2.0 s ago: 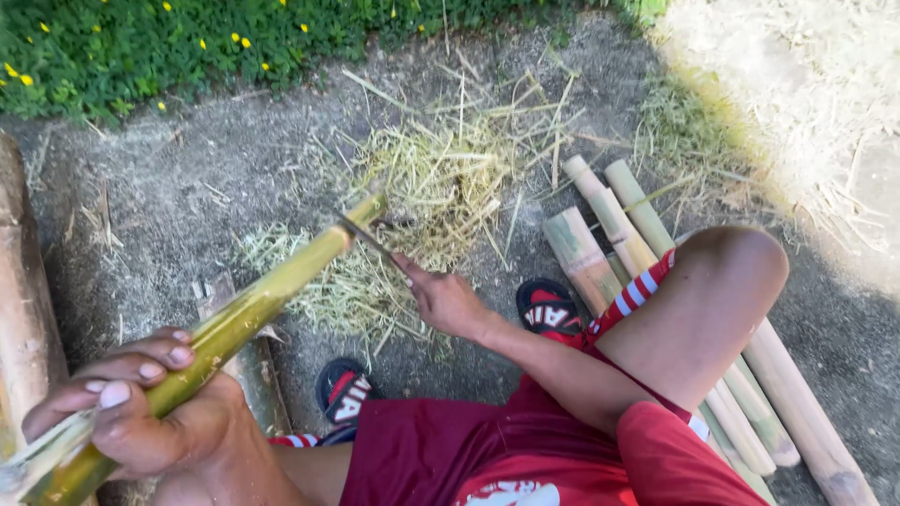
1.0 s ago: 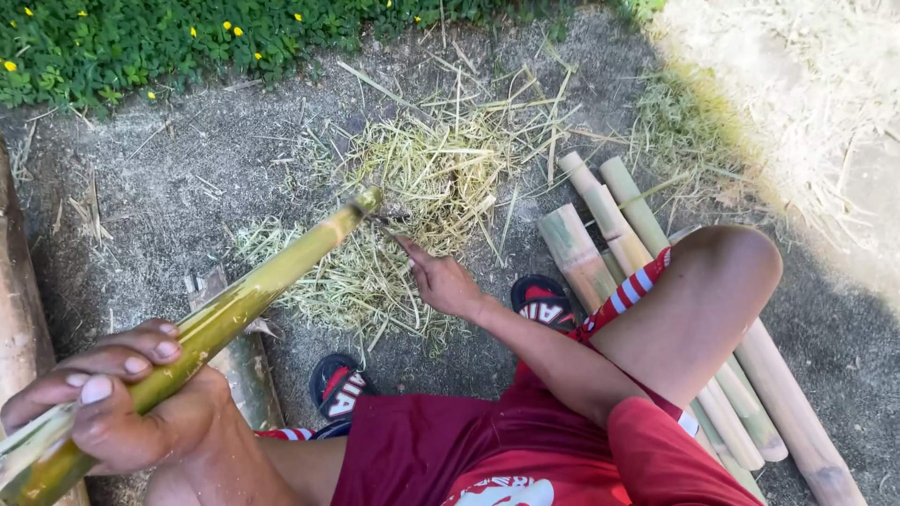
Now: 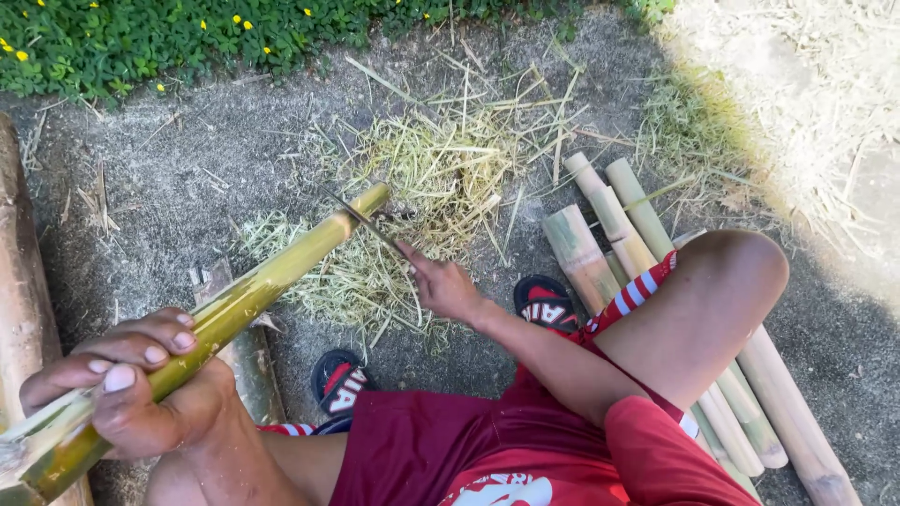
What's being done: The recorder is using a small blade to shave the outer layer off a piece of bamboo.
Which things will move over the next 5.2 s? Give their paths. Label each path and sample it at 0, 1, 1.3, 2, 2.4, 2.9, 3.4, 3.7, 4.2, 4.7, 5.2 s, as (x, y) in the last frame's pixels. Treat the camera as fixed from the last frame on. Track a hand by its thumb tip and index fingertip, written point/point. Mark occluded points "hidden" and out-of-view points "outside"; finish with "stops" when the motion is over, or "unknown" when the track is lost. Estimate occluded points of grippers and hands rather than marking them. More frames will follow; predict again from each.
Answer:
knife with wooden handle: (380, 235) (393, 215) (397, 223) (376, 243) (370, 237) (371, 236) (364, 258) (378, 245) (398, 223) (411, 216) (380, 240)
left hand: (124, 375)/(112, 374) (96, 370)/(82, 369) (87, 372)/(88, 368) (81, 342)/(70, 365) (87, 341)/(64, 367) (113, 354)/(79, 378) (138, 367)/(110, 384) (113, 368)/(92, 377) (87, 351)/(65, 368) (95, 351)/(50, 378) (98, 367)/(93, 370)
right hand: (415, 272)/(397, 240) (421, 249)/(408, 218) (422, 263)/(401, 231) (416, 279)/(399, 251) (414, 271)/(401, 256) (414, 279)/(397, 270) (415, 281)/(403, 269) (421, 278)/(410, 268) (428, 263)/(419, 250) (445, 256)/(437, 243) (422, 267)/(409, 253)

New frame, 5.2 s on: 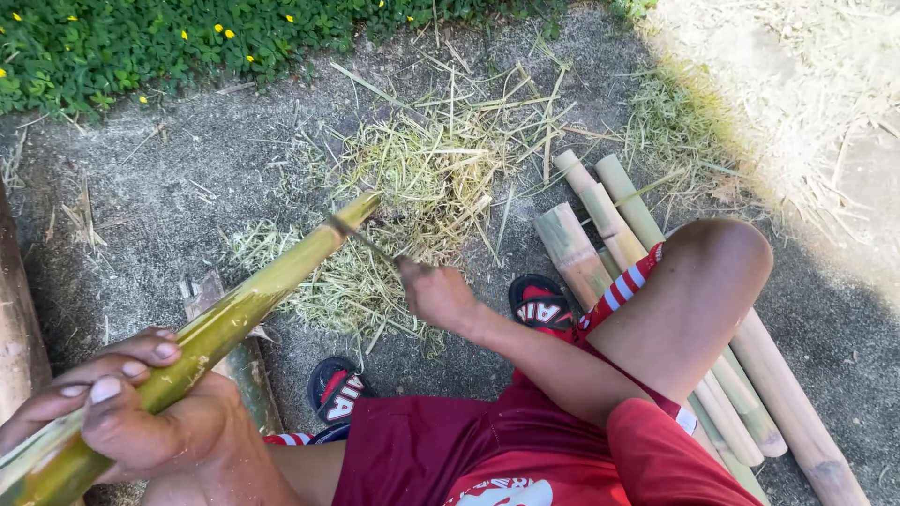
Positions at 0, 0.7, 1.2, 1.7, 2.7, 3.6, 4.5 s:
green bamboo stick: (217, 327) (211, 331) (203, 327) (195, 328) (209, 327) (211, 316) (205, 327)
knife with wooden handle: (374, 249) (388, 234) (410, 227) (376, 256) (401, 238) (373, 253) (380, 245)
left hand: (88, 392)/(84, 394) (86, 385)/(67, 398) (60, 373)/(30, 392) (92, 372)/(34, 389) (91, 373)/(53, 391) (67, 381)/(50, 380) (80, 373)/(54, 393)
right hand: (417, 274)/(404, 261) (424, 267)/(416, 245) (435, 272)/(436, 263) (399, 300)/(396, 268) (422, 276)/(428, 267) (408, 285)/(407, 275) (412, 285)/(417, 273)

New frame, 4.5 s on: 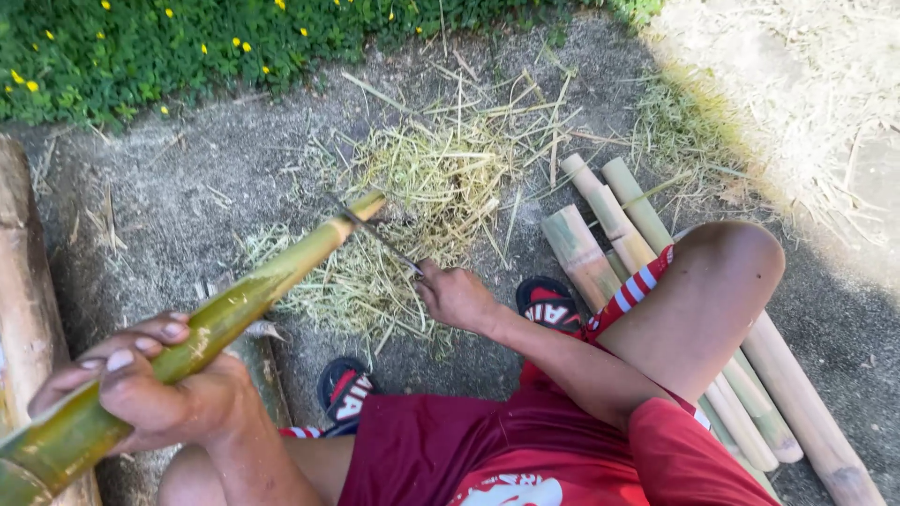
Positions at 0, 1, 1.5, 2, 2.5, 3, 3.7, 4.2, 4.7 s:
knife with wooden handle: (390, 246) (404, 235) (403, 240) (366, 255) (418, 231) (394, 244) (417, 231) (388, 257) (397, 244)
left hand: (107, 357)/(82, 376) (108, 365)/(86, 375) (83, 354)/(72, 363) (93, 369)/(81, 373) (105, 364)/(90, 376) (108, 378)/(89, 377) (111, 375)/(85, 376) (130, 366)/(121, 375) (125, 355)/(107, 363)
right hand: (420, 285)/(425, 274) (426, 267)/(428, 265) (424, 270)/(423, 266) (410, 288)/(413, 287) (446, 259)/(444, 259) (418, 273)/(419, 274) (440, 265)/(443, 262) (419, 287)/(420, 288) (429, 271)/(423, 271)

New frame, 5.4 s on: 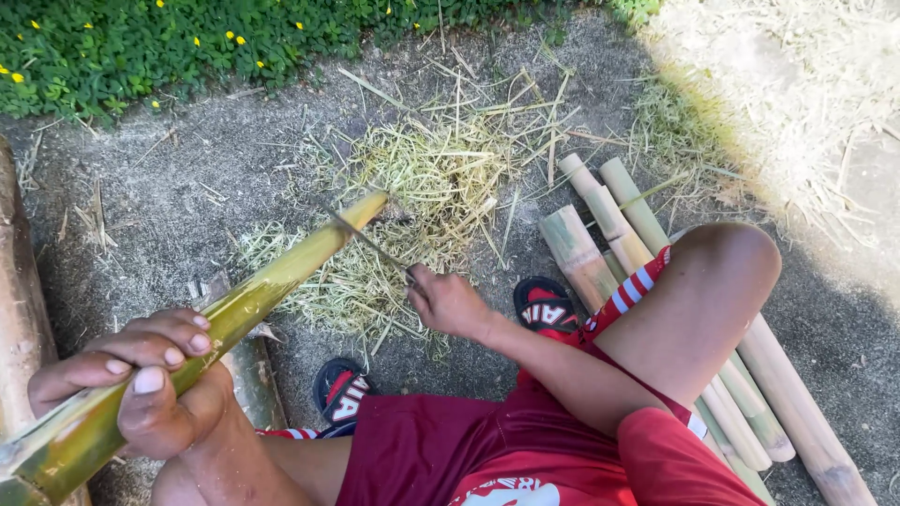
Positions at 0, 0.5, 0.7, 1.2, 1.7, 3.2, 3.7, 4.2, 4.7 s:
green bamboo stick: (225, 319) (225, 317) (228, 319) (221, 316) (211, 306) (208, 301) (205, 298) (193, 300) (195, 298)
knife with wooden handle: (380, 252) (389, 251) (416, 227) (381, 248) (358, 245) (369, 237) (399, 228) (387, 219) (378, 236)
left hand: (139, 368)/(119, 373) (118, 369)/(95, 370) (139, 373)/(114, 374) (86, 372)/(109, 352) (61, 351)/(54, 362) (57, 342)/(28, 358) (53, 337)/(28, 348) (48, 330)/(51, 345) (35, 327)/(35, 348)
right hand: (414, 287)/(415, 287) (418, 277)/(414, 276) (438, 265)/(438, 264) (413, 282)/(412, 278) (407, 285)/(406, 282) (414, 276)/(413, 274) (426, 265)/(419, 258) (425, 267)/(423, 263) (408, 276)/(402, 267)

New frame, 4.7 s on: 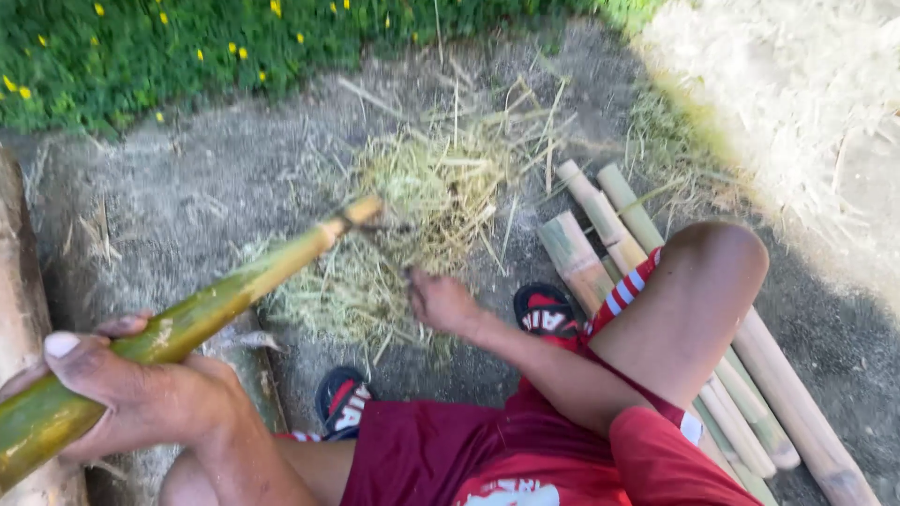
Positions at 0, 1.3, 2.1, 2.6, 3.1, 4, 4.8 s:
green bamboo stick: (208, 311) (209, 309) (208, 304) (211, 298) (205, 305) (196, 301) (182, 295)
knife with wooden handle: (382, 249) (359, 252) (352, 255) (383, 246) (389, 231) (393, 240) (414, 235)
left hand: (58, 340)/(56, 361) (55, 360)/(66, 361) (54, 364)/(77, 355) (60, 355)/(76, 351) (62, 373)/(62, 358) (64, 371)/(32, 361) (106, 316)/(6, 343)
right hand: (413, 288)/(407, 279) (408, 292)/(407, 291) (402, 299)/(399, 298) (421, 287)/(414, 287) (426, 279)/(424, 275) (423, 283)/(417, 273) (440, 277)/(436, 279)

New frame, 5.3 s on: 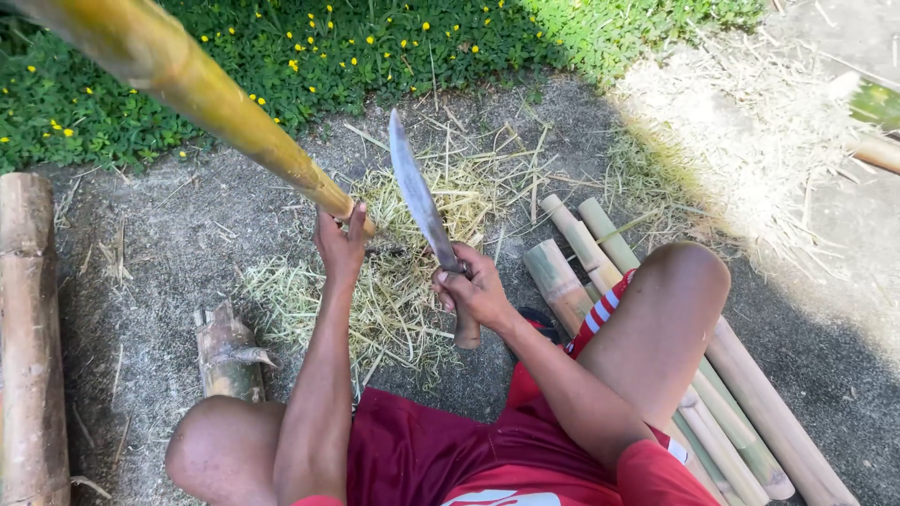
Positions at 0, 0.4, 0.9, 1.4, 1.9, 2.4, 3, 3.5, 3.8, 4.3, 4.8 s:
green bamboo stick: (225, 110) (296, 162) (369, 265) (381, 244) (383, 246) (391, 194) stops
knife with wooden handle: (432, 225) (480, 218) (466, 252) (500, 278) (497, 287) (506, 276) (493, 266) (498, 267) (492, 261) (498, 271) (490, 269)
left hand: (366, 206)/(335, 191) (374, 240)/(344, 227) (394, 311)/(393, 302) (391, 325)/(374, 300) (386, 318)/(378, 313) (399, 277)/(389, 274) (395, 276)/(391, 277) stops
right hand: (440, 276)/(434, 260) (477, 235)/(465, 223) (462, 219)/(455, 208) (406, 277)/(408, 266) (414, 292)/(412, 284) (429, 264)/(417, 250) (417, 262)/(410, 252) (427, 266)/(410, 251) (430, 266)/(412, 254) (430, 269)/(409, 253) (419, 269)/(408, 255)

